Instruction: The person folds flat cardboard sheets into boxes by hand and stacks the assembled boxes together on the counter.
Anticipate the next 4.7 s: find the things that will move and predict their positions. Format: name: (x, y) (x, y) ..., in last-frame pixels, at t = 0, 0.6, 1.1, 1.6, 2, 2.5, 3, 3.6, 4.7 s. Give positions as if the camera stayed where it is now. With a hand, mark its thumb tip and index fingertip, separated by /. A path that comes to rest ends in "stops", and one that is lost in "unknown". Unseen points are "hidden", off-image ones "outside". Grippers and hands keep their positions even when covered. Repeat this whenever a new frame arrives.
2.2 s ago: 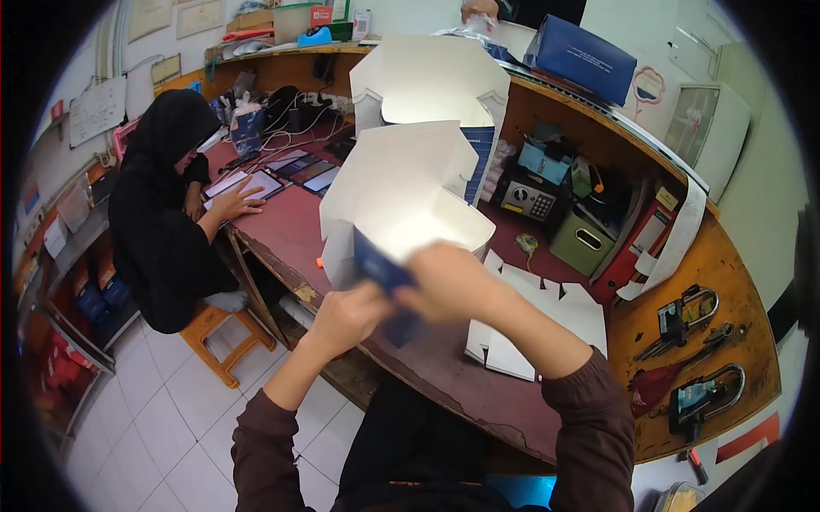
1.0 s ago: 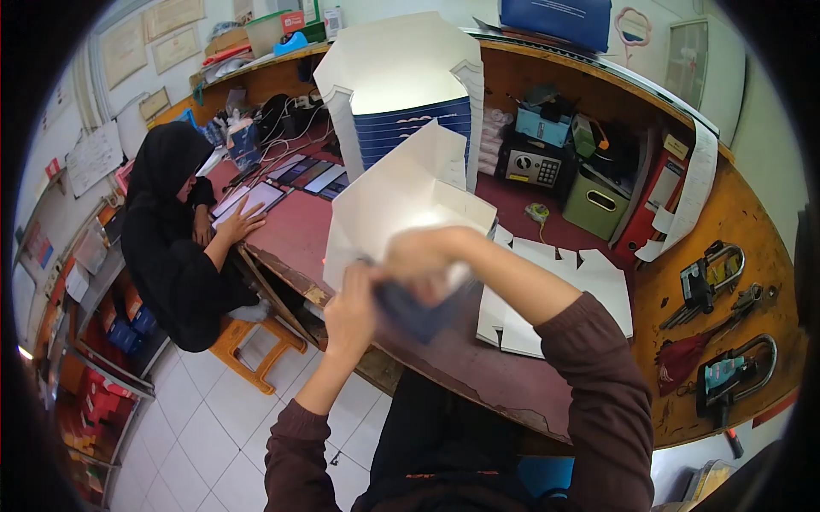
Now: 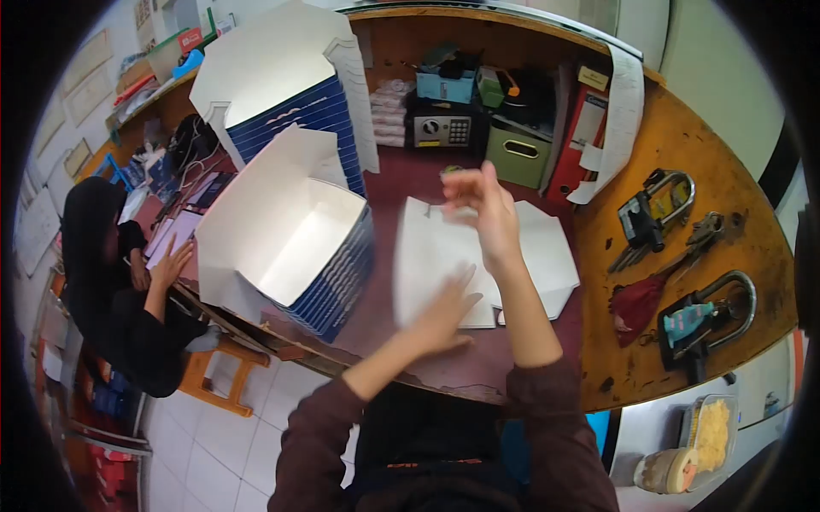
blue and orange cardboard box with white inside: (477, 262) (459, 193) (447, 257) (518, 256) (532, 255) (478, 278) (508, 282) (475, 253) (336, 234)
left hand: (470, 328)/(476, 290) (429, 257)/(432, 250) (492, 308)/(495, 291) (396, 244)/(443, 227) (419, 266)/(460, 259) (382, 278)/(425, 274) (501, 338)/(485, 288) (466, 305)/(473, 294) (348, 339)/(342, 303)
right hand: (489, 165)/(447, 183) (446, 326)/(430, 330) (547, 330)/(560, 333) (540, 330)/(569, 309) (475, 325)/(496, 303) (562, 308)/(546, 293) (510, 318)/(524, 292) (515, 302)/(525, 286) (373, 344)/(382, 336)

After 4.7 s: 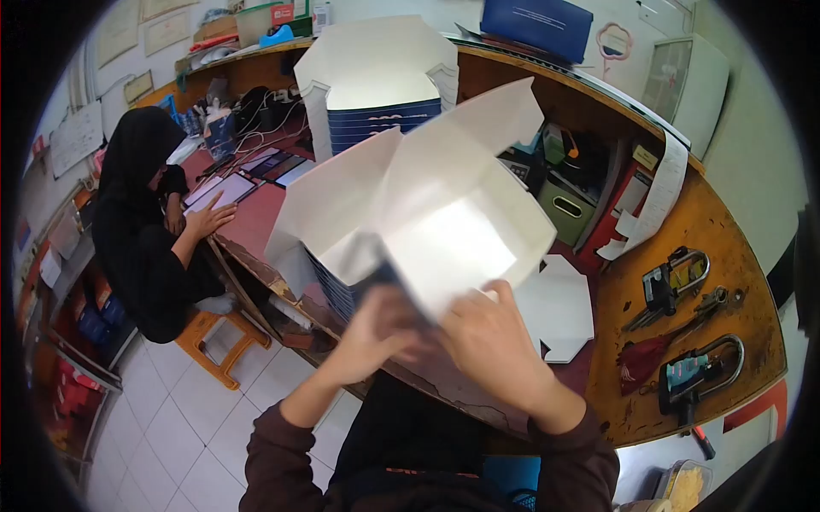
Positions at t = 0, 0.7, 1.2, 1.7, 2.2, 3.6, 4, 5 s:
blue and orange cardboard box with white inside: (455, 230) (327, 201) (325, 198) (344, 213) (374, 212) (400, 209) stops
blue and orange cardboard box with white inside: (553, 307) (553, 307) (553, 307) (553, 307) (553, 307) (497, 279) (523, 284) (516, 303)
left hand: (411, 327)/(407, 297) (331, 293)/(338, 289) (335, 298)/(344, 286) (325, 279)/(326, 262) (370, 284)/(352, 259) (542, 345)/(545, 331) (497, 300)/(525, 279) (498, 331)/(524, 346)
right hand: (440, 333)/(449, 328) (358, 276)/(367, 269) (334, 261)/(342, 256) (338, 235)/(365, 248) (403, 169)/(417, 185) (583, 355)/(593, 350) (584, 370)/(607, 348) (562, 357)/(566, 334)

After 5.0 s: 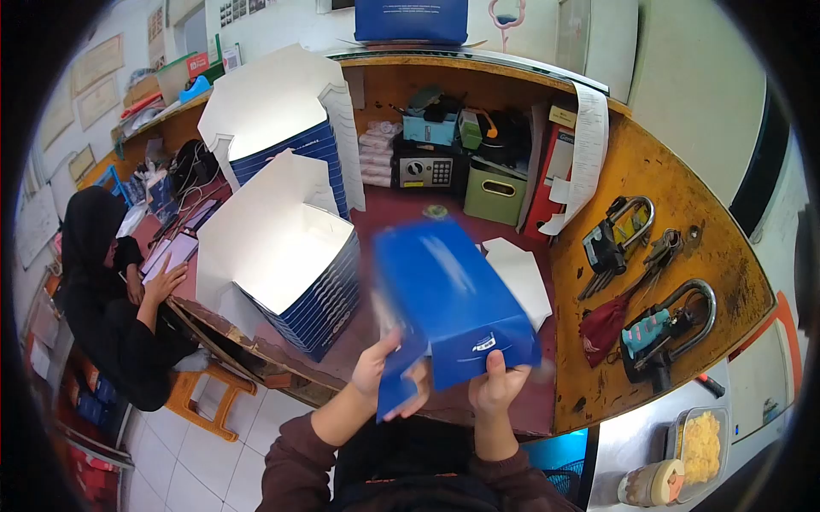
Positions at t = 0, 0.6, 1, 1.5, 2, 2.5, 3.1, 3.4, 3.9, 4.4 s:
blue and orange cardboard box with white inside: (448, 301) (457, 282) (435, 267) (461, 284) (435, 306) (389, 283) (244, 244) (251, 246) (266, 242) (278, 250)
left hand: (408, 340)/(450, 346) (431, 318)/(430, 306) (434, 327)/(440, 321) (374, 301)/(400, 301) (420, 374)/(411, 358) (334, 318)/(334, 310) (255, 328)/(253, 325) (258, 325)/(262, 321) (245, 318)/(243, 297) (305, 322)/(266, 285)
right hand: (491, 351)/(493, 325) (536, 321)/(532, 299) (473, 326)/(477, 324) (473, 315)/(494, 300) (442, 323)/(464, 302) (351, 391)/(372, 368) (250, 312)/(267, 294) (265, 302)/(284, 293) (258, 293)/(258, 287) (306, 200)/(333, 201)

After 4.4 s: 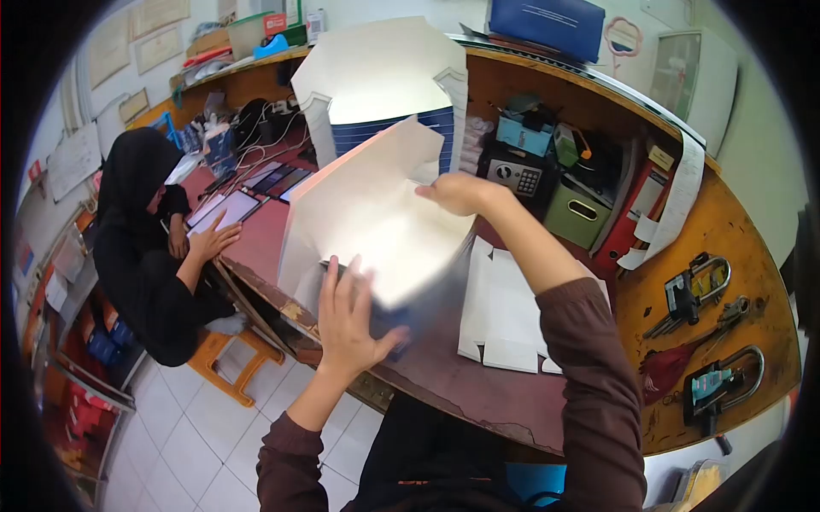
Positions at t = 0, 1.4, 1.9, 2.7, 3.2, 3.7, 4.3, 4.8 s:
blue and orange cardboard box with white inside: (512, 314) (568, 248) (541, 290) (587, 334) (554, 321) (563, 308) (566, 322) (565, 353)
left hand: (408, 323)/(374, 276) (551, 301)/(551, 282) (577, 362)/(580, 343) (531, 304)/(541, 294) (542, 401)/(557, 404) (557, 382)/(556, 365) (555, 382)/(546, 345) (533, 358)/(525, 375)
right hand: (418, 186)/(442, 194) (557, 351)/(540, 348) (612, 368)/(617, 355) (531, 391)/(554, 360) (598, 383)/(603, 359) (601, 378)/(578, 358) (590, 389)/(600, 362) (575, 383)/(590, 367)

